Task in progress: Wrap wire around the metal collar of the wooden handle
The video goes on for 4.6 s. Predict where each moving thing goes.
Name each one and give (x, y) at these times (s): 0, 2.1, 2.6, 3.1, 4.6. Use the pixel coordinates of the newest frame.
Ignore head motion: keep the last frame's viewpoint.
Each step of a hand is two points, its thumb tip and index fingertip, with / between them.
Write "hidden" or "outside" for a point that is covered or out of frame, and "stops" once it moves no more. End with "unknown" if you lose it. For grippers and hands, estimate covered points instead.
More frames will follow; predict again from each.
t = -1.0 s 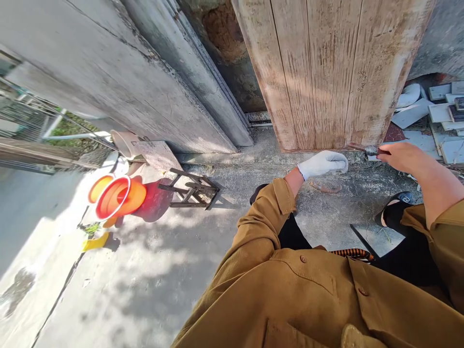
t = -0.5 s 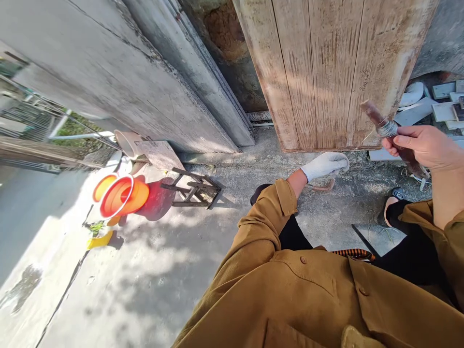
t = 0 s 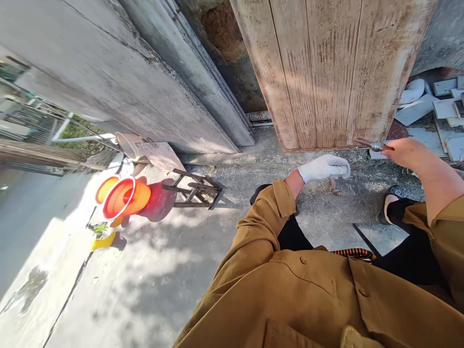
wooden handle with wire-wrapped metal collar: (377, 146) (387, 132) (373, 157) (374, 143) (392, 125)
left hand: (356, 175)/(347, 177) (359, 168)/(346, 173) (343, 153)/(339, 161) (356, 175)/(348, 178) (344, 164)/(342, 171)
right hand: (380, 152)/(386, 156) (387, 142)/(392, 147) (373, 167)/(372, 169) (378, 151)/(383, 156) (382, 145)/(382, 148)

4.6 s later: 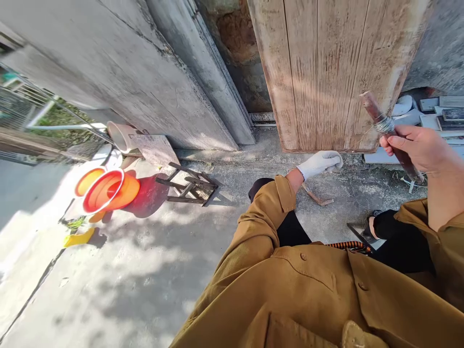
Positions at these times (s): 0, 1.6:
wooden handle with wire-wrapped metal collar: (386, 127) (349, 203)
left hand: (344, 160)/(341, 167) (337, 177)/(340, 180)
right hand: (378, 143)/(377, 147) (360, 209)/(364, 209)

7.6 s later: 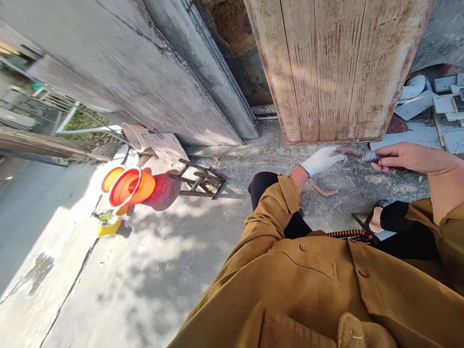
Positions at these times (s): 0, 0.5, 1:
wooden handle with wire-wrapped metal collar: (368, 157) (363, 167) (366, 152)

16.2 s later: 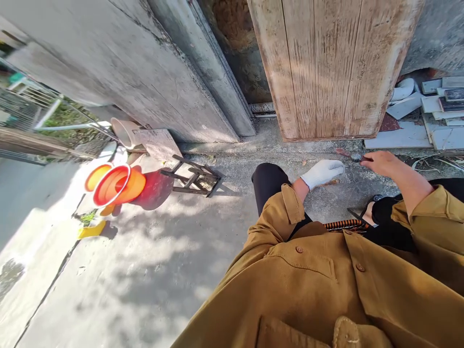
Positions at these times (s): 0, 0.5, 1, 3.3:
wooden handle with wire-wrapped metal collar: (357, 157) (361, 201) (368, 161) (360, 171)
right hand: (358, 166)/(365, 168) (369, 205)/(377, 205) (369, 168)/(375, 171) (361, 183)/(367, 184)

